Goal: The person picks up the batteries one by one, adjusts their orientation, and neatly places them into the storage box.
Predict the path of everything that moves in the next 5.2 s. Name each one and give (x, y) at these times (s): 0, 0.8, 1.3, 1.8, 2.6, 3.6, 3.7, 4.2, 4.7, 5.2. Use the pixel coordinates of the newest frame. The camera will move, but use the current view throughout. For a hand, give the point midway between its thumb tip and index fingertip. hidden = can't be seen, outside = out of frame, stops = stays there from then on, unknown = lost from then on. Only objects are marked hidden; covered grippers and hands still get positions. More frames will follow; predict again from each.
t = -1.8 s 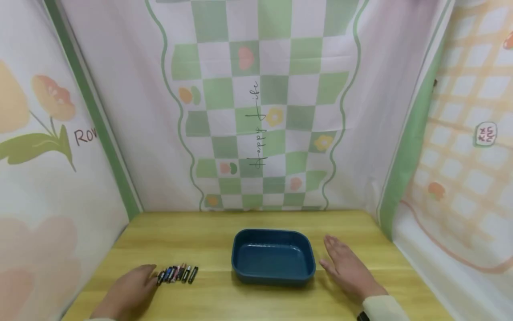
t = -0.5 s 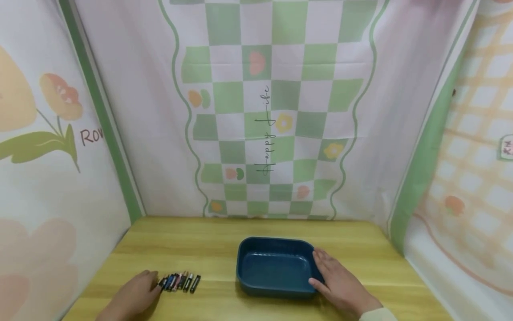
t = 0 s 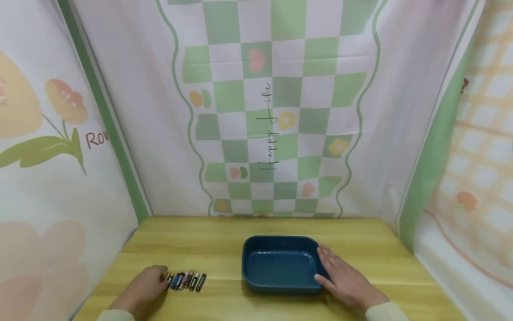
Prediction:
black and gold battery: (166, 279) (168, 282) (165, 285) (166, 283) (164, 281) (175, 264) (179, 263) (197, 258) (223, 252) (237, 241)
left hand: (178, 276) (180, 284) (175, 288) (177, 287) (177, 285) (189, 265) (192, 264) (210, 257) (236, 248) (250, 240)

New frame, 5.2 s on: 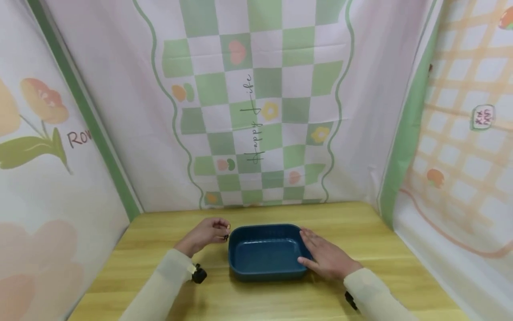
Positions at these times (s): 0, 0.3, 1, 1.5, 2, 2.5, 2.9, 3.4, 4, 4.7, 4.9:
black and gold battery: (228, 231) (234, 232) (260, 234) (269, 236) (274, 238) (284, 239) (288, 239) (297, 252) hidden hidden hidden
left hand: (240, 229) (247, 229) (273, 234) (282, 235) (287, 240) (298, 241) (303, 240) (311, 248) (310, 249) (313, 246) (313, 246)

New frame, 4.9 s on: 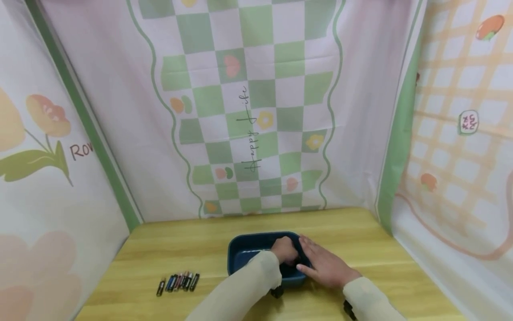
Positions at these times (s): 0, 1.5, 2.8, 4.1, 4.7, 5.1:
left hand: (311, 251) (304, 251) (280, 245) (229, 250) (206, 259) (195, 263)

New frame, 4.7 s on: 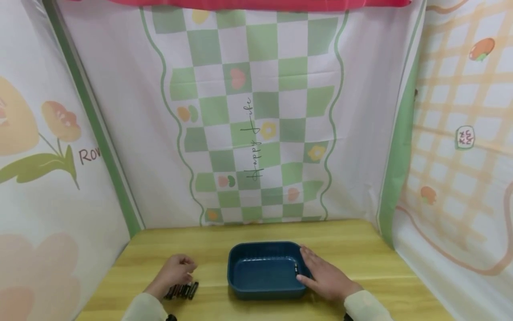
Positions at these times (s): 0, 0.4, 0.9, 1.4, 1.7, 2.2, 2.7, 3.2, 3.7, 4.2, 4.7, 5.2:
black and gold battery: (160, 295) (160, 295) (160, 295) (160, 295) (158, 295) (158, 295) (156, 294) (161, 287) (166, 276) (178, 268) (188, 262) (203, 258)
left hand: (206, 266) (195, 269) (183, 277) (174, 282) (173, 286) (171, 290) (170, 288) (174, 280) (179, 271) (188, 261) (200, 255) (215, 251)

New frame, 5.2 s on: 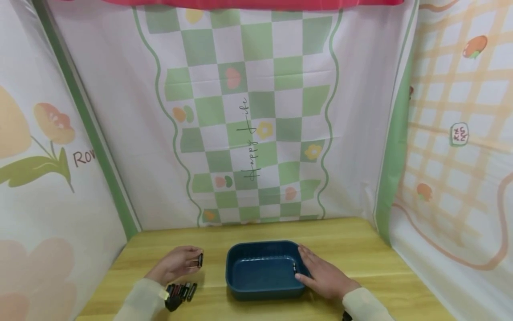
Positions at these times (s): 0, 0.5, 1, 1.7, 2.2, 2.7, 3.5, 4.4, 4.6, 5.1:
black and gold battery: (200, 259) (212, 259) (222, 253) (243, 251) (248, 252) (256, 255) (268, 264) (279, 268) (282, 269) (289, 272)
left hand: (213, 252) (225, 250) (235, 246) (256, 242) (262, 243) (269, 248) (281, 256) (291, 261) (294, 262) (298, 264)

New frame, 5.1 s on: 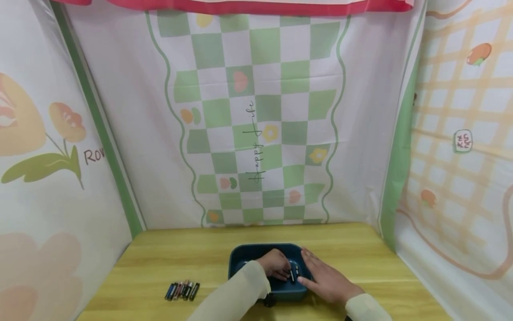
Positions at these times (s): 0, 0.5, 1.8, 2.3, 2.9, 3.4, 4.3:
left hand: (301, 268) (305, 269) (304, 268) (296, 262) (284, 258) (276, 259) (262, 259)

